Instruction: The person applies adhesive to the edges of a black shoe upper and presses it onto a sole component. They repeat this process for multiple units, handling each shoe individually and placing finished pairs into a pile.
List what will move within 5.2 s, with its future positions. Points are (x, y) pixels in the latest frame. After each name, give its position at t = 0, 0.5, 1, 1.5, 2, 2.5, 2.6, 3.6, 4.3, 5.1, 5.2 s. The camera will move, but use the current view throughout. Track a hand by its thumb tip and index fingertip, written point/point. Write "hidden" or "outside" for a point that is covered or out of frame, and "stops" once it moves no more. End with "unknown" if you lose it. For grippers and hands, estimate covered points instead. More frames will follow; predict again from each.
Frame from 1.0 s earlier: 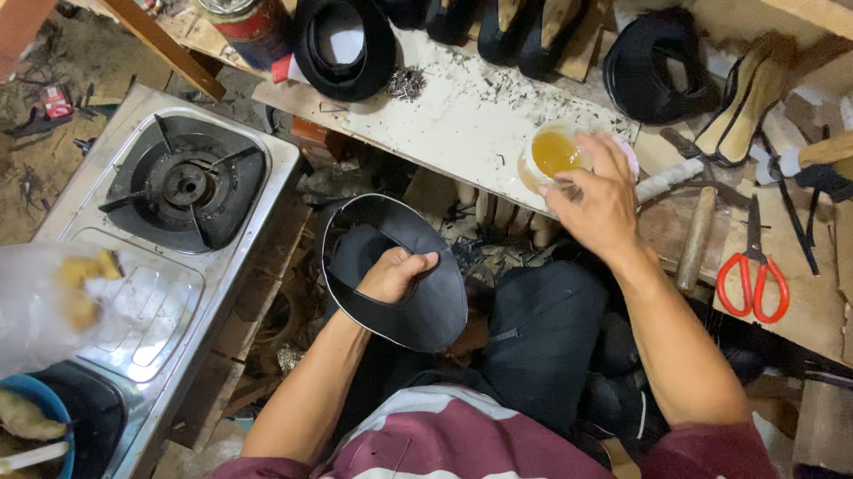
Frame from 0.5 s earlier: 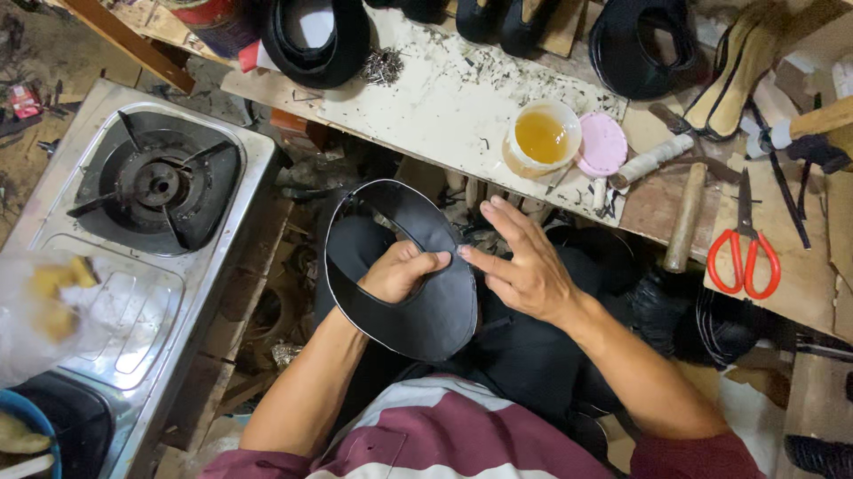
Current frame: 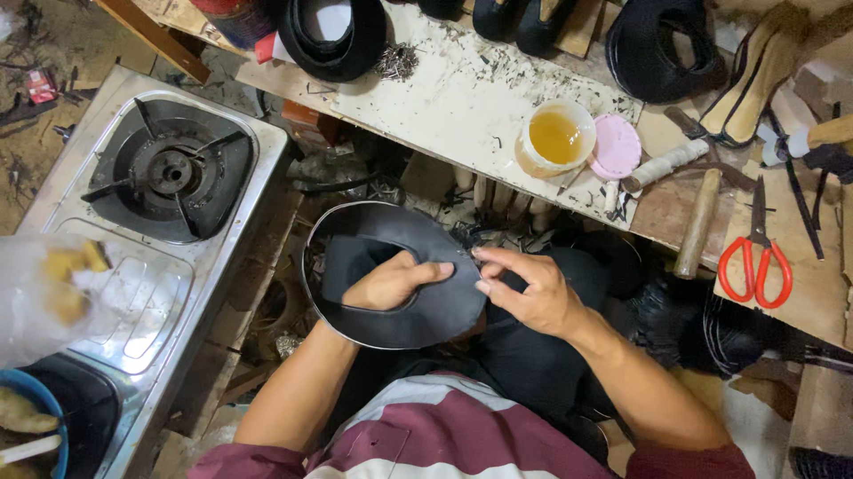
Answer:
black shoe upper: (395, 275) (372, 268) (365, 244) (378, 270) (387, 304) (387, 287) (400, 288) (411, 275) (417, 275) (422, 246) (421, 247)
left hand: (442, 265)/(458, 269) (428, 262)/(446, 262) (401, 208)/(420, 210) (401, 219)/(424, 223) (426, 249)/(445, 246) (408, 220)/(431, 213) (414, 223)/(438, 215) (432, 238)/(454, 244) (439, 254)/(451, 267) (443, 222)/(444, 242) (451, 243)/(447, 260)
right hand: (486, 287)/(478, 255) (489, 280)/(464, 268) (519, 205)/(507, 193) (548, 152)/(570, 143) (478, 261)/(461, 241) (476, 263)/(459, 246) (466, 266)/(465, 220) (472, 273)/(456, 251) (473, 265)/(472, 231) (472, 288)/(470, 250) (475, 279)/(475, 245)

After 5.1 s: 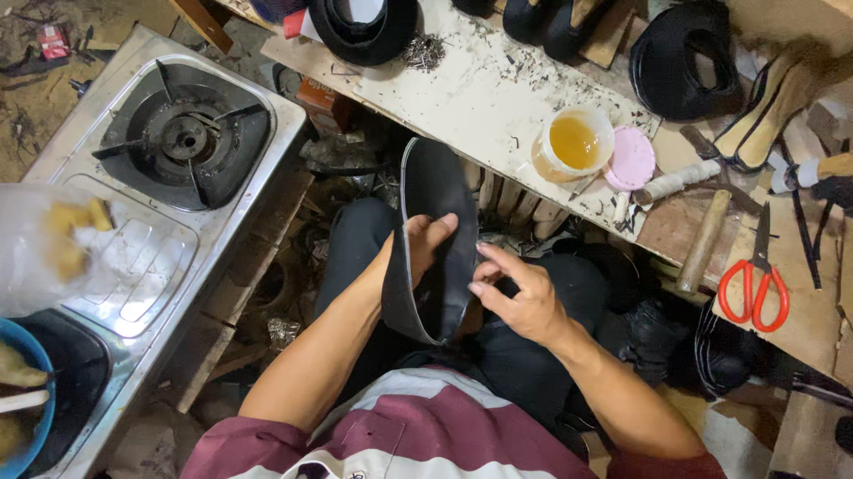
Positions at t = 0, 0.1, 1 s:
left hand: (454, 220)/(453, 240) (460, 241)/(454, 258) (455, 246)/(456, 266)
right hand: (478, 288)/(480, 249) (481, 279)/(485, 245) (485, 321)/(473, 312)

